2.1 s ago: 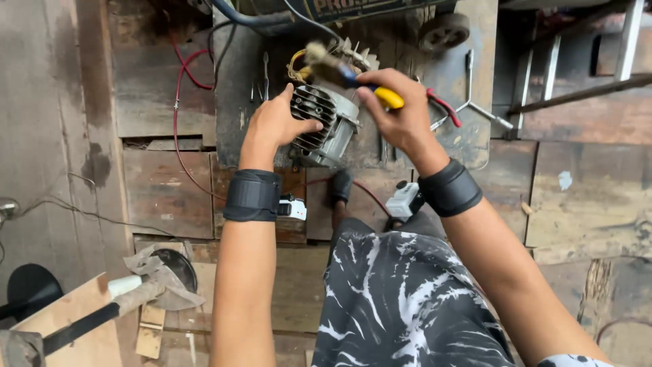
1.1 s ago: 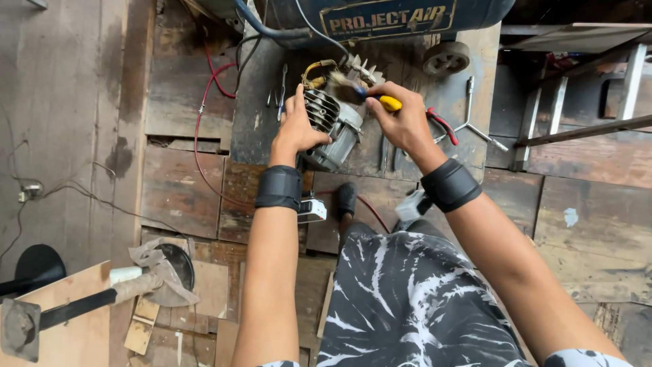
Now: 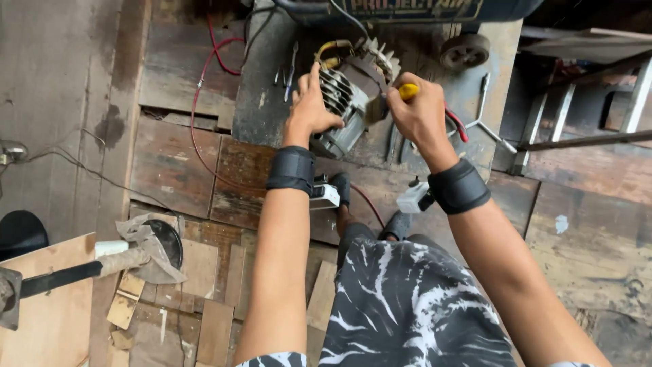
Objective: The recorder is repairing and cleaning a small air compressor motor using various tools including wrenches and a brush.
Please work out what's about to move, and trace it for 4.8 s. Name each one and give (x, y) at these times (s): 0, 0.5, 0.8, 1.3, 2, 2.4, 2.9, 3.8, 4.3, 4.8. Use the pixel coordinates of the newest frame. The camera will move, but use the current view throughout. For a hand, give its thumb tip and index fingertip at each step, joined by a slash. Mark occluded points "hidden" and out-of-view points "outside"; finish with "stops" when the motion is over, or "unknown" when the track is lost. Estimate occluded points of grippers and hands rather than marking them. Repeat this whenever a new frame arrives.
paintbrush with yellow and blue handle: (392, 98) (369, 83) (353, 74) (315, 54) (312, 54) (322, 48) (302, 46) (280, 29) (280, 50) (276, 76)
finned metal compressor motor: (348, 98) (350, 102) (348, 103) (344, 95) (342, 83) (342, 83) (342, 82) (337, 81) (335, 84) (334, 87)
left hand: (342, 127)/(313, 62) (345, 130)/(318, 64) (348, 128)/(318, 64) (356, 116)/(305, 68) (350, 104)/(320, 70) (351, 102)/(318, 67) (356, 105)/(315, 65) (347, 108)/(319, 85) (344, 106)/(326, 95) (348, 105)/(325, 93)
right hand: (386, 86)/(390, 88) (370, 81)/(374, 76) (357, 73)/(362, 66) (306, 52)/(314, 45) (307, 46)/(309, 39) (316, 34)/(321, 32) (309, 47)/(311, 39) (282, 33)/(283, 27) (274, 49)/(277, 46) (267, 68)/(271, 64)

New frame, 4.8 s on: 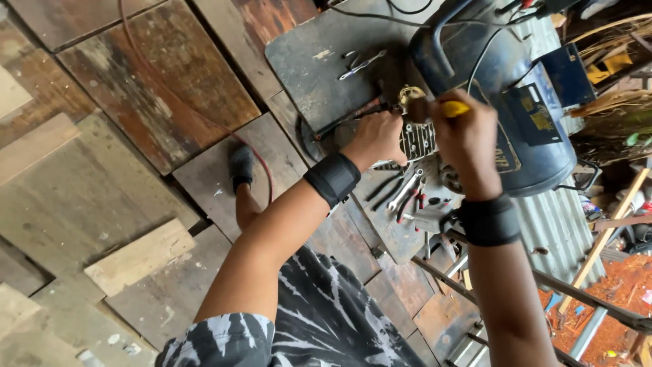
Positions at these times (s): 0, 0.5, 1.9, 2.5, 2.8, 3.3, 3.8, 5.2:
paintbrush with yellow and blue handle: (436, 109) (422, 83) (430, 90) (466, 94) (456, 171) (454, 219) (453, 214) (460, 208)
finned metal compressor motor: (410, 138) (411, 136) (408, 137) (413, 129) (421, 139) (430, 158) stops
left hand: (404, 160)/(396, 128) (408, 161)/(391, 136) (408, 161)/(392, 140) (406, 154)/(389, 130) (411, 162)/(394, 133) (420, 144)/(412, 125) (399, 141)/(418, 122) (382, 166)/(416, 124)
right hand: (442, 97)/(446, 99) (428, 78)/(432, 81) (432, 73)/(439, 86) (472, 103)/(474, 106) (464, 171)/(467, 173) (451, 217)/(454, 219) (446, 222)/(453, 219) (456, 212)/(461, 208)

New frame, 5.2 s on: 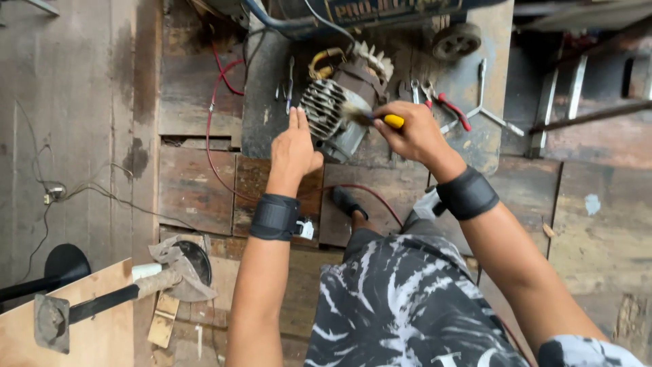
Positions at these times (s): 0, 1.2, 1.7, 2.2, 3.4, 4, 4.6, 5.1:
paintbrush with yellow and blue handle: (373, 117) (379, 94) (335, 82) (329, 91) (319, 146) (334, 148) (330, 154) (328, 155)
finned metal compressor motor: (341, 102) (340, 107) (319, 109) (316, 117) (329, 105) (333, 106) stops
left hand: (314, 156)/(295, 108) (313, 160)/(294, 111) (302, 152)/(302, 122) (292, 122)/(294, 126) (320, 122)/(332, 103) (319, 132)/(335, 106) stops
right hand: (375, 124)/(375, 115) (376, 101)/(379, 94) (339, 81)/(338, 75) (332, 87)/(334, 86) (322, 157)/(321, 146) (336, 150)/(336, 142) (329, 163)/(328, 154) (327, 161)/(329, 154)

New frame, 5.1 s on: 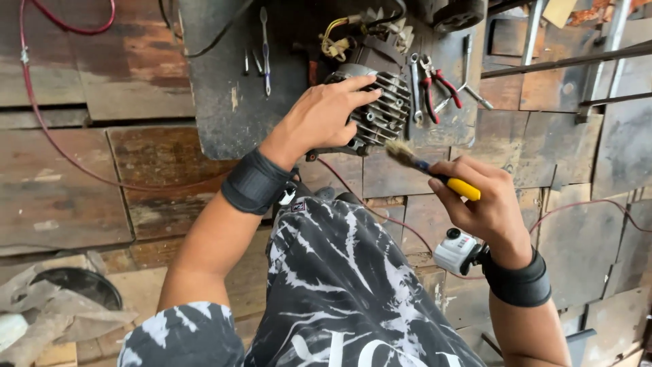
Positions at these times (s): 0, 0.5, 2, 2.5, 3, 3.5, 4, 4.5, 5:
paintbrush with yellow and blue handle: (428, 169) (418, 153) (414, 158) (417, 160) (429, 148) (445, 141) (438, 151) (436, 154) (453, 146)
finned metal compressor motor: (374, 90) (370, 84) (372, 81) (373, 79) (373, 77) (381, 73) (379, 71) (387, 80) (406, 94)
left hand: (346, 121)/(376, 92) (345, 119)/(375, 93) (349, 114)/(378, 95) (350, 114)/(379, 94) (352, 111)/(376, 96) (380, 81)/(388, 70) (379, 81)/(390, 81) (386, 82)/(398, 74) (381, 114)/(381, 91)
right hand: (430, 178)/(431, 168) (427, 172)/(428, 158) (425, 175)/(427, 163) (424, 175)/(427, 165) (436, 164)/(437, 150) (444, 158)/(446, 147) (441, 168)/(446, 158) (440, 167)/(444, 153) (454, 155)/(456, 146)

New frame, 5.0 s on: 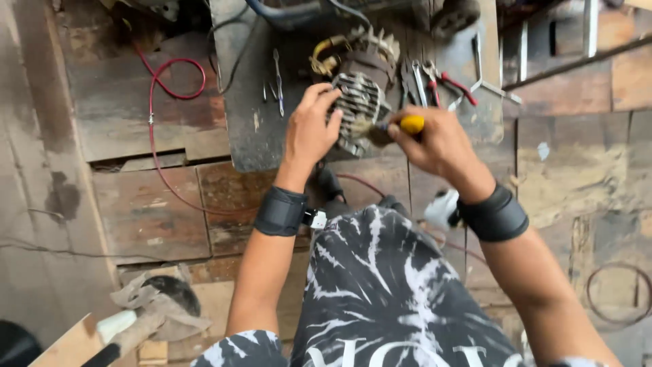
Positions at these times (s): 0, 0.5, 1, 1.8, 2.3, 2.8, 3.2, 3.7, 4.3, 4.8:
paintbrush with yellow and blue handle: (389, 126) (408, 118) (395, 127) (405, 92) (404, 123) (407, 122) (415, 114) (331, 89) (362, 87) (381, 65)
finned metal compressor motor: (361, 92) (362, 101) (363, 107) (352, 100) (357, 92) (361, 82) (359, 98) (337, 115) (316, 121) (321, 113)
left hand: (339, 113)/(336, 92) (349, 132)/(333, 111) (337, 120)/(336, 114) (334, 121)/(333, 110) (328, 127)/(323, 99) (332, 142)/(322, 108) (329, 146)/(324, 114) (327, 151)/(323, 132) (310, 161)/(324, 135) (314, 162)/(325, 137)
right hand: (393, 136)/(393, 126) (405, 123)/(411, 119) (397, 124)/(402, 114) (391, 103)/(400, 100) (410, 124)/(410, 116) (408, 133)/(408, 124) (408, 118)/(409, 114) (337, 91)/(336, 83) (369, 82)/(370, 77) (388, 79)/(388, 65)

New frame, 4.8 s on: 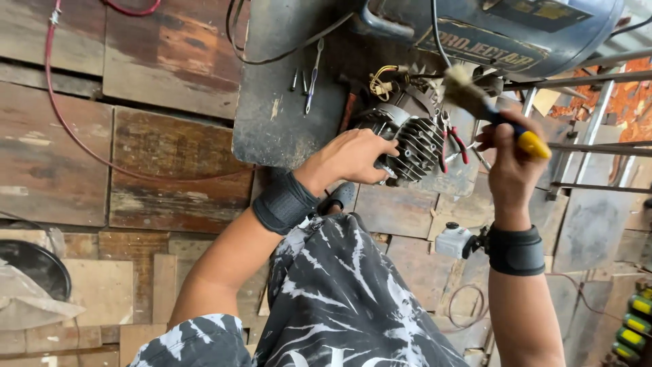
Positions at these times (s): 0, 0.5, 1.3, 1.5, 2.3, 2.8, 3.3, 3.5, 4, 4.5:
paintbrush with yellow and blue handle: (494, 114) (448, 115) (446, 134) (448, 142) (469, 103) (455, 146) (455, 140) (448, 150) (456, 140) (460, 128)
finned metal compressor motor: (405, 131) (427, 147) (438, 141) (440, 142) (422, 140) stops
left hand: (384, 174)/(397, 153) (407, 180)/(416, 138) (416, 172)/(402, 139) (428, 169)/(414, 126) (418, 172)/(394, 142) (418, 170)/(395, 142) (416, 173)/(391, 148) stops
right hand: (498, 128)/(498, 116) (462, 110)/(456, 107) (445, 150)/(450, 143) (444, 157)/(452, 152) (466, 116)/(469, 111) (456, 163)/(457, 156) (455, 158)/(455, 150) (452, 170)/(450, 160) (456, 159)/(456, 150) (457, 151)/(457, 140)

